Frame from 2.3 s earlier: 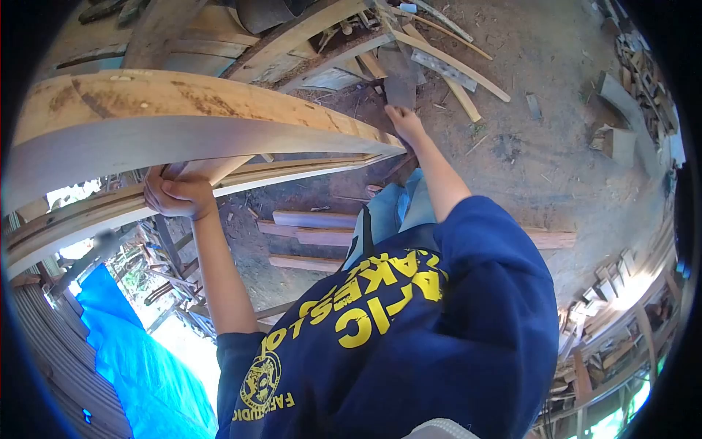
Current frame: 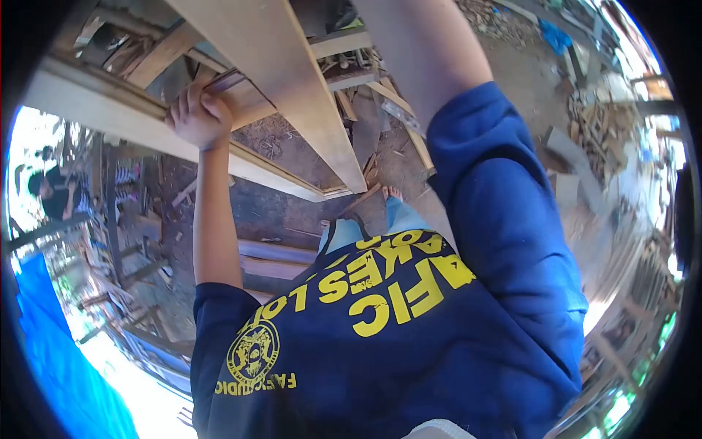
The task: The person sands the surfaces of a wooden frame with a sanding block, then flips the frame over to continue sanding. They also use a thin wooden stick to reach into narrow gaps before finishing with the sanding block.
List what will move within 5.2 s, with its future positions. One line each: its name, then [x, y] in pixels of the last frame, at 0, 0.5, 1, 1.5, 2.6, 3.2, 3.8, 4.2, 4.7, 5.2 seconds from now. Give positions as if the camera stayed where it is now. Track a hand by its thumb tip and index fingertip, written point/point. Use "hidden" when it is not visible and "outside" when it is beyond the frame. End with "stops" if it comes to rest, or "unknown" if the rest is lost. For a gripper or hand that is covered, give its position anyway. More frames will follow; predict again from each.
dark brown sanding block: hidden [348, 122] hidden hidden outside [326, 66] [344, 123] outside [324, 94] hidden

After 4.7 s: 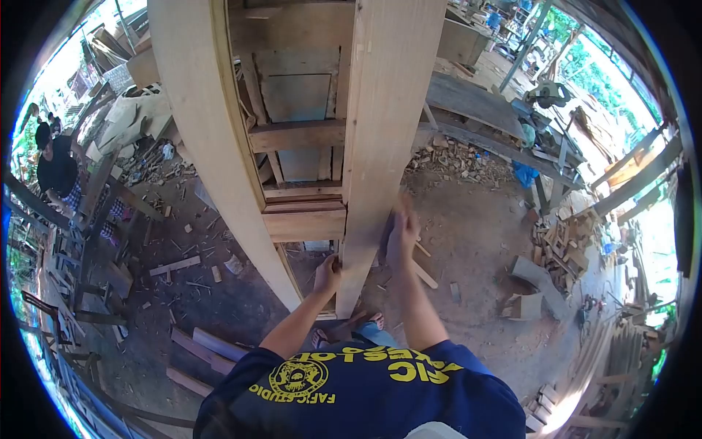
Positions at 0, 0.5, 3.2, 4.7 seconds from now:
dark brown sanding block: [387, 236] [372, 64] hidden [404, 222]
left hand: [338, 262]/[338, 253] [273, 243]/[277, 239] [219, 199]/[217, 193] [220, 200]/[216, 194]
right hand: [398, 208]/[402, 197] [329, 59]/[365, 10] [322, 88]/[329, 50] [423, 203]/[421, 189]

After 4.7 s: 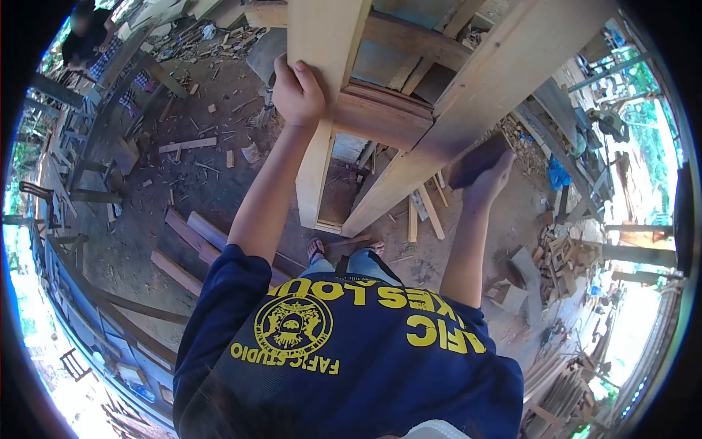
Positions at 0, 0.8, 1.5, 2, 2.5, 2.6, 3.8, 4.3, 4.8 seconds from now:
dark brown sanding block: [478, 160] [443, 164] [368, 112] [382, 117] [462, 154] [475, 158] hidden [488, 99] [439, 145]
left hand: [300, 59]/[292, 54] [298, 72]/[293, 67] [287, 69]/[305, 64] stops
right hand: [506, 151]/[504, 138] [428, 166]/[459, 152] [341, 132]/[335, 113] [354, 135]/[346, 112] [443, 153]/[457, 141] [460, 153]/[482, 142] unknown

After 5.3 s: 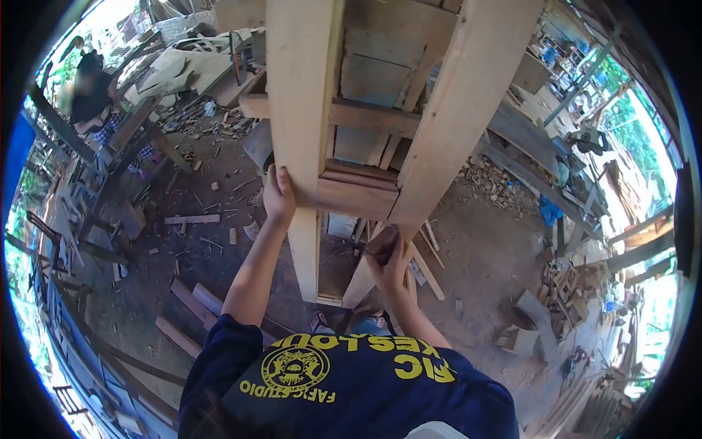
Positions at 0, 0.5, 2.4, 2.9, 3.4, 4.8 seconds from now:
dark brown sanding block: [383, 243] [369, 281] [301, 54] [300, 38] [300, 21] [299, 42]
left hand: [284, 172]/[278, 166] [335, 257]/[356, 258] [329, 66]/[267, 44] unknown
right hand: [370, 250]/[392, 230] [408, 254]/[364, 247] [454, 147]/[468, 135] unknown

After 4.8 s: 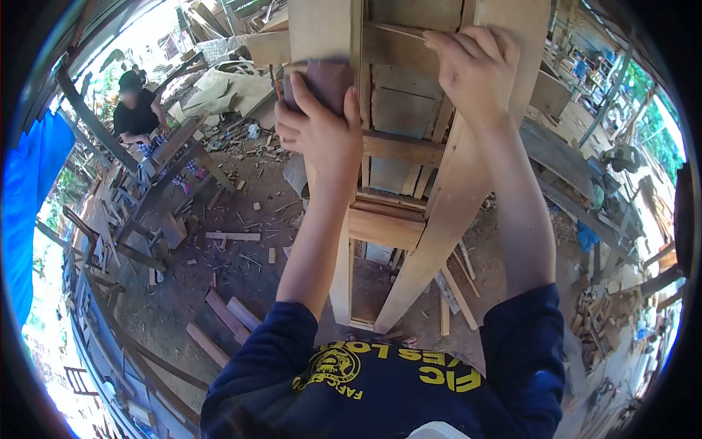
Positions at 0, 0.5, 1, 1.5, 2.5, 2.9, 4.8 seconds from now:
dark brown sanding block: [321, 86] [309, 61] [296, 38] [284, 16] hidden hidden hidden
thin wooden stick: [400, 31] [439, 69] [484, 127] [450, 202] [412, 181] [400, 174] [387, 175]

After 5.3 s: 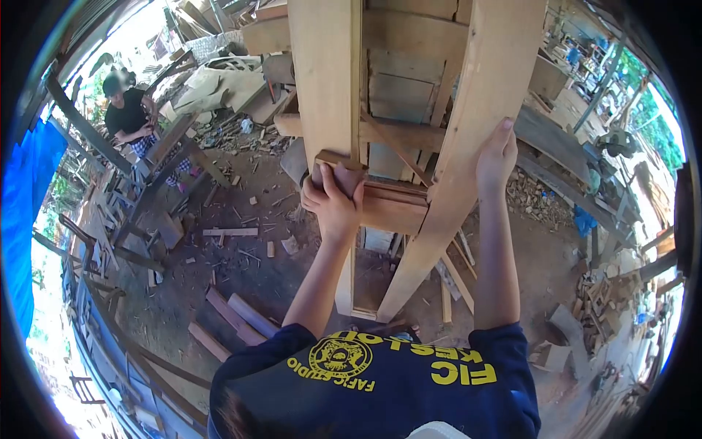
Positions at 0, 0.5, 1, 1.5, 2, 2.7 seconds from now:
dark brown sanding block: [340, 176] [339, 195] [339, 212] [429, 121] [408, 151] [407, 164]
left hand: [360, 179]/[319, 164] outside [356, 223]/[321, 208] [448, 141]/[416, 99] [421, 166]/[399, 132] [409, 193]/[395, 161]

